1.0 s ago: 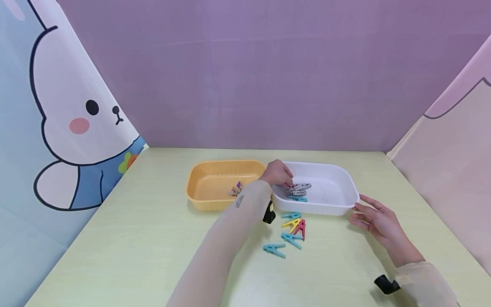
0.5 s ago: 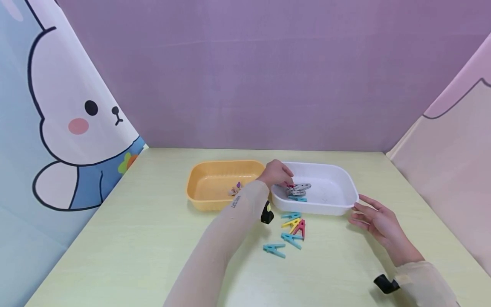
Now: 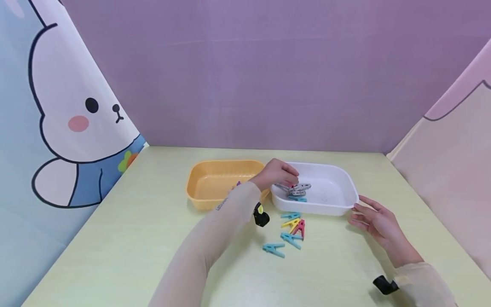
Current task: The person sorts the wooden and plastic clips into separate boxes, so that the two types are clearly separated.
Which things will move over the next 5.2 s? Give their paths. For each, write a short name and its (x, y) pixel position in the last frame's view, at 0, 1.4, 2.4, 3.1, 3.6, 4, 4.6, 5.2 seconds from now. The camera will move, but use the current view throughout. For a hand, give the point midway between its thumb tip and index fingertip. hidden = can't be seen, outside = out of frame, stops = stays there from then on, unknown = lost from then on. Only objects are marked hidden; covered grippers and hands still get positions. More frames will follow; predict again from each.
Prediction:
turquoise plastic clothespin: (273, 249) (273, 249) (274, 250) (275, 248) (278, 230) (282, 215) (290, 194) (295, 176)
left hand: (298, 179) (282, 232) (269, 249) (269, 246) (273, 230) (277, 215) (285, 195) (290, 176)

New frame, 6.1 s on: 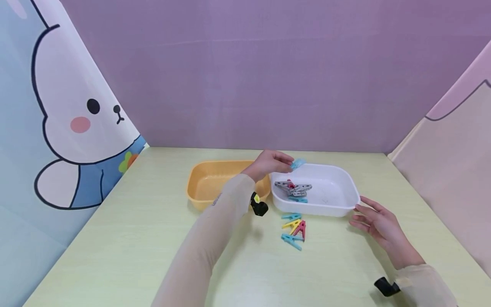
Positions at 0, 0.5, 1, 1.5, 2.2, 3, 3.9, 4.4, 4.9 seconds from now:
turquoise plastic clothespin: (297, 164) (295, 170) (297, 181) (283, 193) stops
left hand: (293, 165) (290, 170) (290, 175) (289, 175) (292, 179) (292, 200) (289, 231) (288, 239) (287, 241)

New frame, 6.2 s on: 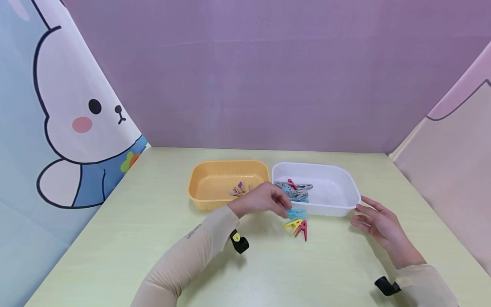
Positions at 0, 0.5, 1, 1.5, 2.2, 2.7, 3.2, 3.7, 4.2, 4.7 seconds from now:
turquoise plastic clothespin: (296, 214) (297, 196) (297, 186) (297, 177) (297, 176) (297, 182) (293, 189) stops
left hand: (289, 213) (289, 198) (290, 186) (291, 178) (291, 177) (292, 182) (291, 185) (292, 184) (294, 184) (296, 189)

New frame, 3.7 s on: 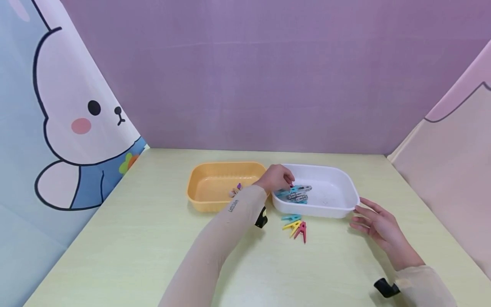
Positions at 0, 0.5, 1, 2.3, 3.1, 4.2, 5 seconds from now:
left hand: (292, 186) (294, 185) (296, 191) (283, 220) (284, 223) (289, 227) (290, 224)

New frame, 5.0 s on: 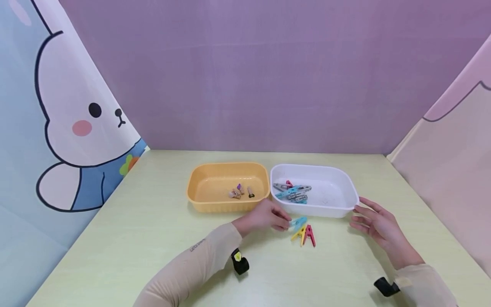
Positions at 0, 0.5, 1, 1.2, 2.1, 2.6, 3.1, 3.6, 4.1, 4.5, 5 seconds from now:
turquoise plastic clothespin: (299, 223) (302, 208) (301, 191) (302, 186) (301, 172) (300, 170) (298, 171) (295, 178) (294, 181) stops
left hand: (290, 224) (291, 210) (291, 195) (292, 190) (293, 175) (292, 172) (291, 174) (289, 178) (287, 179) (288, 179) (292, 177)

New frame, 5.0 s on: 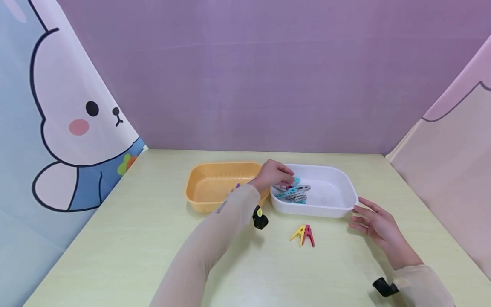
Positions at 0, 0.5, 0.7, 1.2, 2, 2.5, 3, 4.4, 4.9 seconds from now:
yellow plastic clothespin: (299, 233) (299, 233) (299, 233) (299, 233) (301, 234) (301, 233) (301, 233) (299, 213) (297, 189)
left hand: (293, 177) (296, 190) (295, 197) (294, 216) (297, 238) (300, 242) (298, 241) (293, 218) (293, 195)

